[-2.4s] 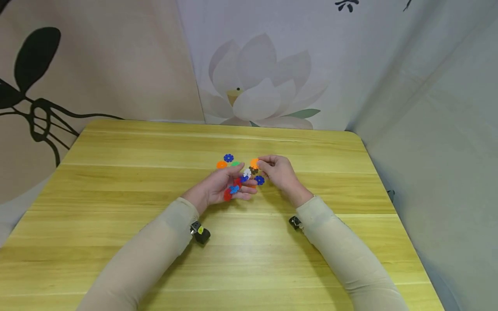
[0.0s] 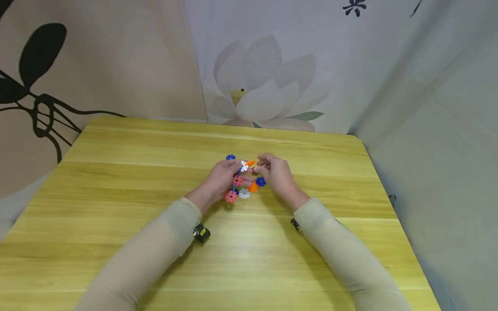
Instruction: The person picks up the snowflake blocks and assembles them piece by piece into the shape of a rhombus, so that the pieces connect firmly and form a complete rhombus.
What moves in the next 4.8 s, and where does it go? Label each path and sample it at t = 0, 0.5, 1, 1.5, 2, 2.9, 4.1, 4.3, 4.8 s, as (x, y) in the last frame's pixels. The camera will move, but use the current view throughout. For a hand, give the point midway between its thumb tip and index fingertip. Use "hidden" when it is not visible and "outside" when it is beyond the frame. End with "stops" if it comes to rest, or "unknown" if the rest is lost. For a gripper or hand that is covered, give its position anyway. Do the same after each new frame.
orange snowflake block: (251, 163) (240, 163) (244, 165) (245, 166) (246, 169) (238, 168) stops
blue snowflake block: (261, 181) (261, 181) (264, 170) (252, 163) (252, 165) (243, 163) (247, 166) (248, 167) (248, 170)
brown snowflake block: (255, 173) (255, 173) (255, 173) (255, 173) (255, 173) (255, 173) (255, 162) (255, 162) (253, 167)
right hand: (249, 165) (250, 181) (255, 171) (247, 157) (245, 161) (249, 161) (249, 161) (249, 161) (247, 165)

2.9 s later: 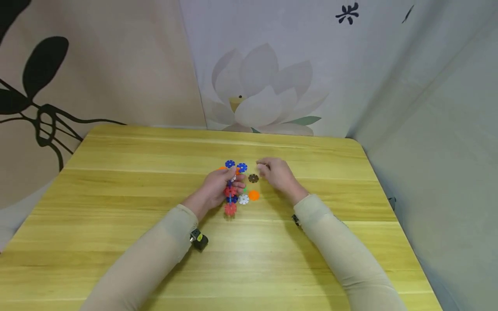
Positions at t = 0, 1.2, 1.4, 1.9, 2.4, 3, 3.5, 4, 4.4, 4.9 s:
brown snowflake block: (253, 178) (254, 167) (254, 167) (252, 171) (242, 164) (245, 165) (248, 166) (249, 163) (249, 165) (248, 169)
orange snowflake block: (254, 195) (254, 195) (254, 195) (254, 195) (254, 195) (261, 175) (256, 161) (255, 158) (254, 158) (250, 161)
left hand: (233, 170) (236, 165) (237, 166) (239, 169) (234, 166) (236, 167) (239, 168) (241, 165) stops
right hand: (248, 166) (249, 165) (248, 165) (246, 169) (242, 182) (251, 178) (252, 157) (252, 154) (251, 155) (247, 158)

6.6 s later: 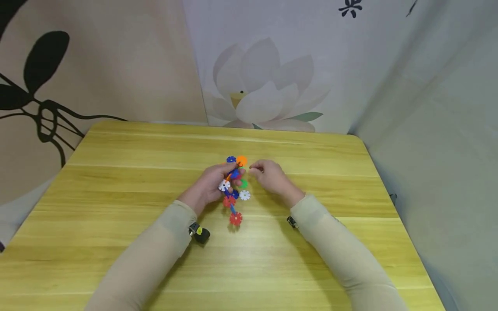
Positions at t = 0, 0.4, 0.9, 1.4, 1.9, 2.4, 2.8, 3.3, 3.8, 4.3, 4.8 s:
multicolored snowflake block chain: (227, 191) (230, 187) (232, 188) (232, 192) (234, 191) (236, 191) (242, 191) (244, 195) (231, 189) (219, 183) (222, 184)
orange snowflake block: (228, 178) (230, 174) (232, 176) (233, 182) (235, 180) (237, 180) (240, 182) (242, 186) (228, 179) (216, 174) (219, 174)
blue snowflake block: (235, 174) (234, 169) (236, 170) (238, 174) (238, 174) (239, 173) (240, 174) (242, 178) (228, 172) (216, 167) (219, 168)
brown snowflake block: (239, 167) (235, 162) (239, 164) (240, 167) (240, 166) (241, 165) (240, 166) (242, 170) (228, 165) (215, 160) (219, 161)
orange snowflake block: (242, 161) (237, 156) (241, 157) (244, 161) (242, 159) (243, 157) (243, 158) (243, 163) (229, 158) (217, 153) (220, 154)
white snowflake block: (244, 195) (245, 194) (257, 195) (256, 161) (249, 165) (249, 163) (247, 163) (247, 166) (242, 165) (221, 157) (224, 158)
left hand: (233, 165) (228, 160) (231, 161) (234, 163) (233, 157) (236, 158) (236, 154) (236, 162) unknown
right hand: (242, 171) (236, 194) (250, 193) (249, 161) (244, 167) (243, 167) (241, 167) (241, 171) (236, 168) (238, 176) (236, 188)

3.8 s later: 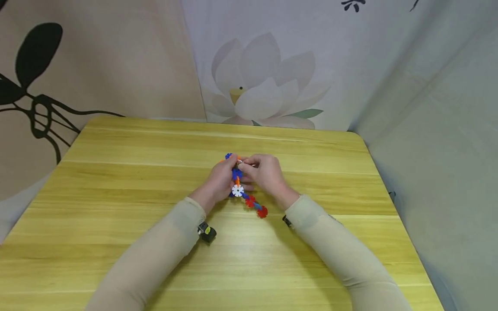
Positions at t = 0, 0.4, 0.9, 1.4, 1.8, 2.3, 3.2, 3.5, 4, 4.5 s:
multicolored snowflake block chain: (230, 187) (218, 181) (220, 182) (227, 185) (234, 185) (237, 185) (222, 182) stops
orange snowflake block: (227, 177) (215, 171) (218, 172) (226, 175) (232, 175) (236, 175) (220, 172) stops
blue snowflake block: (227, 170) (215, 165) (218, 165) (225, 168) (231, 168) (235, 168) (220, 165) stops
brown snowflake block: (226, 163) (214, 158) (218, 158) (225, 161) (231, 161) (235, 161) (219, 158) stops
orange snowflake block: (228, 155) (215, 151) (218, 151) (226, 154) (232, 154) (236, 153) (219, 150) stops
white snowflake block: (241, 162) (220, 155) (223, 156) (231, 159) (237, 159) (240, 158) (224, 155) (222, 154) (225, 156) (227, 156)
green snowflake block: (241, 183) (241, 183) (243, 184) (250, 165) (245, 164) (246, 162) (231, 160) (229, 160) (231, 162) (233, 163)
pink snowflake block: (237, 175) (237, 175) (237, 175) (237, 175) (237, 175) (237, 175) (237, 175) (237, 175) (237, 175) (250, 182)
right hand: (235, 165) (237, 174) (235, 186) (244, 169) (240, 166) (241, 163) (243, 166) (241, 177) (233, 180) (240, 186)

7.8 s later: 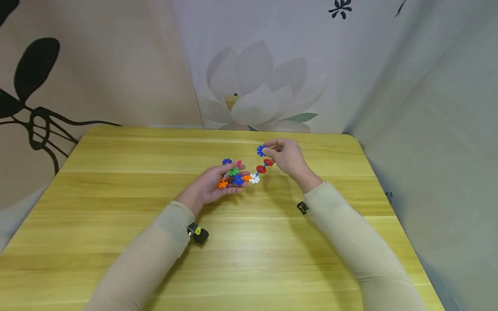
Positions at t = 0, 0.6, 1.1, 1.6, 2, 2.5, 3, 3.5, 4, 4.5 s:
multicolored snowflake block chain: (247, 178) (250, 185) (250, 186) (248, 189) (246, 192) (246, 209) (241, 203) (244, 202) stops
orange snowflake block: (247, 178) (250, 185) (250, 186) (248, 189) (246, 192) (246, 210) (242, 204) (244, 202) stops
blue snowflake block: (238, 180) (241, 186) (241, 187) (239, 190) (238, 194) (238, 209) (233, 204) stops
brown snowflake block: (230, 181) (233, 187) (233, 187) (231, 190) (231, 194) (229, 208) (224, 205) stops
orange snowflake block: (223, 184) (225, 188) (226, 189) (223, 193) (224, 197) (221, 209) (216, 207) stops
white snowflake block: (226, 177) hidden hidden hidden hidden hidden (222, 199) (225, 197) (224, 198) hidden
green snowflake block: (233, 171) (238, 176) (238, 178) (237, 183) (237, 188) (235, 202) (230, 196) stops
pink snowflake block: (240, 164) (245, 170) (245, 171) (245, 177) (244, 182) hidden hidden hidden hidden hidden
blue snowflake block: (261, 150) (251, 164) (250, 165) (248, 171) (248, 176) (250, 189) (243, 184) stops
green snowflake block: (234, 170) (234, 170) (234, 170) (234, 170) (234, 170) (234, 170) (250, 173) (251, 179) stops
left hand: (235, 164) (240, 171) (240, 173) (239, 176) (240, 181) (244, 195) (237, 188) stops
right hand: (257, 150) (247, 162) (247, 162) (243, 169) (242, 175) (231, 169) (240, 175) (245, 178) stops

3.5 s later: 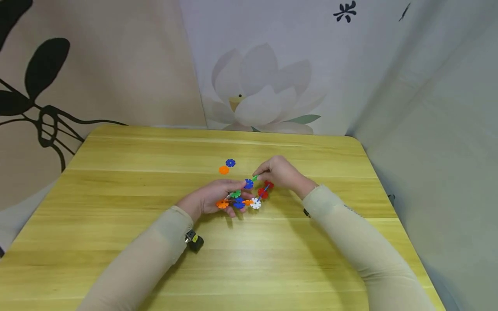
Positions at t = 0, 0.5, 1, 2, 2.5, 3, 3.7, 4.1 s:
orange snowflake block: (223, 204) (221, 204) (220, 204) (222, 205) (221, 204) (221, 205) (215, 209) (214, 210)
white snowflake block: (229, 197) (228, 197) hidden hidden hidden hidden (221, 201) (220, 202)
right hand: (249, 178) (247, 179) (247, 179) (247, 176) (247, 177) (248, 180) (237, 169) (220, 172)

